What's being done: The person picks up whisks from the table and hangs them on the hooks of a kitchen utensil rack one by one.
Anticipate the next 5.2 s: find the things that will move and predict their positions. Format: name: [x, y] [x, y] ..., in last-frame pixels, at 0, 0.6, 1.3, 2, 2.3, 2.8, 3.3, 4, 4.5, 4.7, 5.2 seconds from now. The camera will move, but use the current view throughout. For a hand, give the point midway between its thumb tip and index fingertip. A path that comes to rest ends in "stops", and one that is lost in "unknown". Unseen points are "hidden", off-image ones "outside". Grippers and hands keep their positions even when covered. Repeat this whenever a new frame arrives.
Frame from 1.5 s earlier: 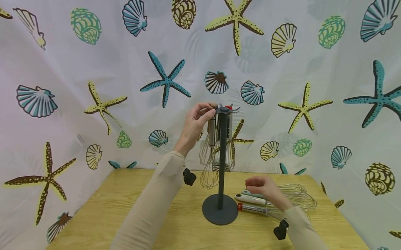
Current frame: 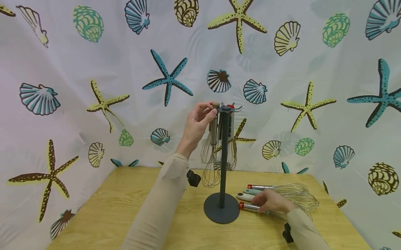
steel whisk with red cap: [266, 211] [266, 210] [260, 202] [258, 188] [256, 184] [253, 176] [253, 172] [247, 165] [246, 159] [247, 156] [247, 151]
right hand: [238, 198] [237, 197] [233, 185] [234, 169] [232, 163] [232, 155] [234, 151] [229, 144] [231, 138] [231, 136] [232, 130]

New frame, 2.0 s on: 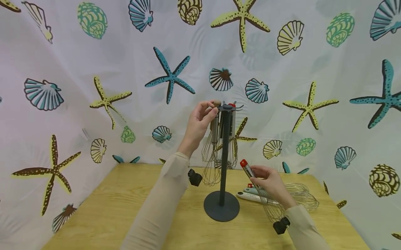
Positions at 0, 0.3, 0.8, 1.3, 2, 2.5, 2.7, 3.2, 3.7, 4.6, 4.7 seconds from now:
steel whisk with red cap: [258, 187] [256, 182] [253, 174] [254, 171] [248, 164] [247, 158] [247, 155] [248, 150] [248, 144] [246, 137] [246, 137]
right hand: [234, 168] [232, 161] [233, 154] [235, 150] [230, 142] [232, 137] [232, 135] [233, 129] [232, 124] [232, 118] [231, 118]

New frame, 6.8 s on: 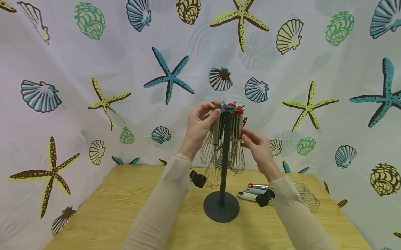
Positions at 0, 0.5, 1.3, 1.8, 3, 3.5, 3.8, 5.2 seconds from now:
white-handled whisk: [255, 198] [255, 198] [255, 198] [255, 198] [255, 198] [261, 202] stops
right hand: [228, 132] [229, 139] [232, 155] [235, 166] [235, 180] [235, 183] [236, 184] [235, 193]

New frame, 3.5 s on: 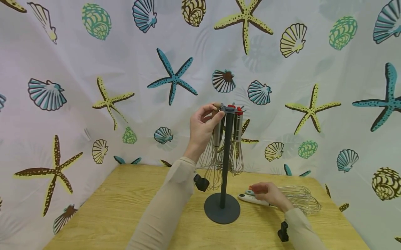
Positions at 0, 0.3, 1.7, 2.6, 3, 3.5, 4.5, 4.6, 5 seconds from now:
white-handled whisk: [266, 203] [265, 203] [266, 205] [265, 194] [265, 189] [265, 181] [260, 171] [260, 170] [259, 163]
right hand: [237, 184] [237, 186] [236, 194] [238, 180] [238, 173] [242, 167] [238, 151] [238, 150] [237, 145]

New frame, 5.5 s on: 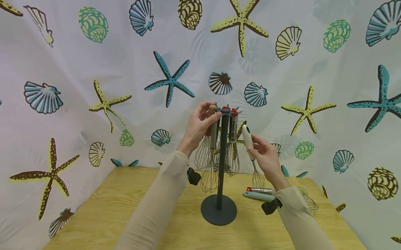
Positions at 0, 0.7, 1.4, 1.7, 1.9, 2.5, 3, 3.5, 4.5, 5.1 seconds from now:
white-handled whisk: [252, 157] [249, 149] [247, 144] [247, 144] [247, 144] [245, 143] [243, 144] [239, 145] stops
right hand: [234, 140] [232, 132] [232, 128] [233, 127] [233, 127] [229, 126] [227, 127] [226, 128] [228, 135] [230, 146]

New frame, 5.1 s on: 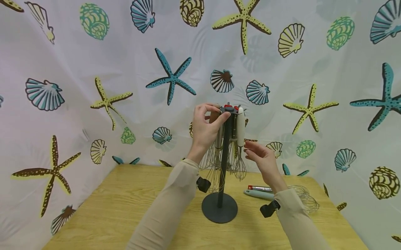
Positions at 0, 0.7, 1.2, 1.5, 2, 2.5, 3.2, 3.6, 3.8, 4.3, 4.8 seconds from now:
left hand: [212, 114] [212, 115] [212, 115] [211, 115] [210, 115] [210, 115] [210, 115] [209, 115] [210, 115] [210, 115] [201, 109]
right hand: [231, 144] [233, 152] [237, 159] [239, 162] [240, 167] [241, 171] [241, 180] [241, 182] [240, 184] [242, 189] [242, 191]

